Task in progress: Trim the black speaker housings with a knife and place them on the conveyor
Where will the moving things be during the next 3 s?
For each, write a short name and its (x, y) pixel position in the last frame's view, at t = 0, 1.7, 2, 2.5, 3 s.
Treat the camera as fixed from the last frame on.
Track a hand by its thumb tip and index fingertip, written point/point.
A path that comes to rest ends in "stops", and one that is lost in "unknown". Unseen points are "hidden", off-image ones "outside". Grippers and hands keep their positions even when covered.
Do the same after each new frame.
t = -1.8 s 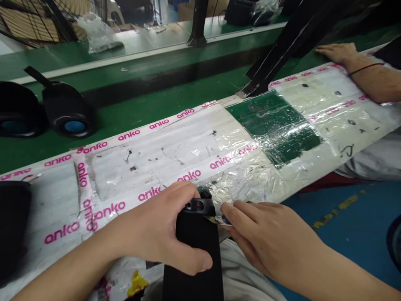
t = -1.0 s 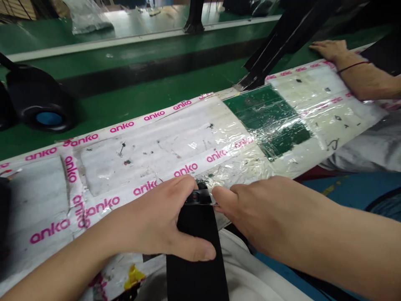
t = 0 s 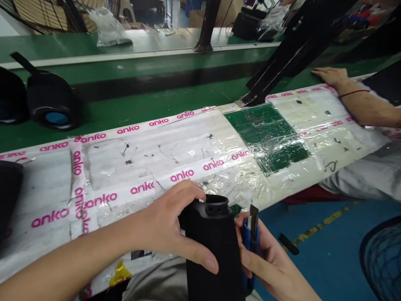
black speaker housing: (214, 253) (190, 232) (188, 232) stops
blue utility knife: (251, 242) (217, 226) (217, 225) (214, 225) (225, 220)
left hand: (222, 266)/(205, 206) (189, 223)/(195, 200) (190, 220)/(192, 203) (188, 220)/(192, 202) (189, 227)/(185, 205)
right hand: (242, 236)/(231, 221) (251, 246)/(213, 215) (245, 243)/(210, 213) (251, 247)/(212, 212) (244, 241)/(213, 212)

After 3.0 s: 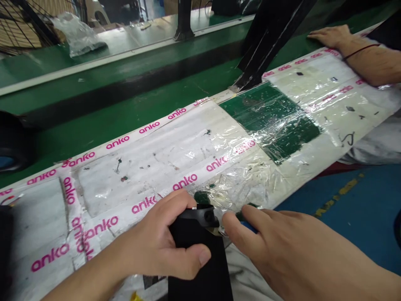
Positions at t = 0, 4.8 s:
black speaker housing: (200, 261) (213, 231)
left hand: (202, 250)/(192, 222) (201, 216)/(196, 181)

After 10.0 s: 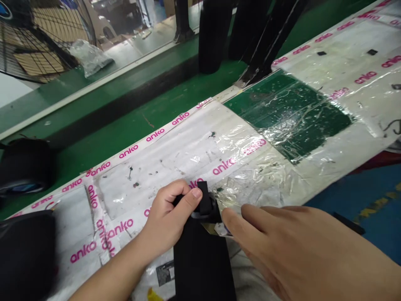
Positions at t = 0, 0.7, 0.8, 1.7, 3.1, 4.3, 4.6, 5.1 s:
black speaker housing: (203, 253) (198, 251) (200, 254) (205, 263) (201, 250) (202, 262) (201, 259) (199, 253)
blue utility knife: (222, 229) (218, 223) (220, 224) (238, 233) (229, 221) (227, 223) stops
right hand: (263, 249)/(223, 225) (263, 240)/(230, 230) unknown

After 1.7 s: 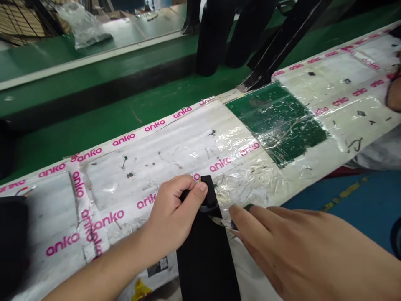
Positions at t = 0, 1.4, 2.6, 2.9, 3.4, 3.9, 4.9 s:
black speaker housing: (206, 253) (203, 241) (203, 252) (203, 249) (201, 243) (201, 244) (206, 239)
blue utility knife: (233, 226) (223, 216) (222, 216) (221, 220) (219, 218) (225, 218) (233, 222)
left hand: (204, 181)/(190, 206) (203, 182)/(185, 205) (204, 181)/(185, 204) (204, 181)/(184, 204) (202, 182)/(183, 205) (203, 184)/(184, 205) (220, 213)/(193, 207)
right hand: (269, 244)/(231, 227) (250, 220)/(232, 220) (240, 221)/(227, 217) (248, 228)/(230, 222) (251, 226)/(232, 221) (260, 228)/(228, 213) (258, 235)/(242, 230)

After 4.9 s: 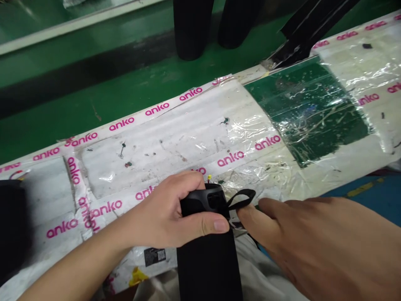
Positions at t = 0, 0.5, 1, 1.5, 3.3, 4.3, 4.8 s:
black speaker housing: (208, 251) (209, 247) (206, 253) (202, 266) (193, 273) (199, 267) (205, 290)
blue utility knife: (238, 223) (241, 223) hidden hidden (272, 263) (229, 230) (252, 247)
left hand: (228, 220)/(195, 210) (229, 220)/(196, 209) (206, 188)/(189, 209) (210, 239)/(191, 206) (214, 269)/(200, 214) (220, 256)/(204, 226) (233, 276)/(205, 239)
right hand: (265, 240)/(248, 235) (252, 236)/(233, 220) unknown

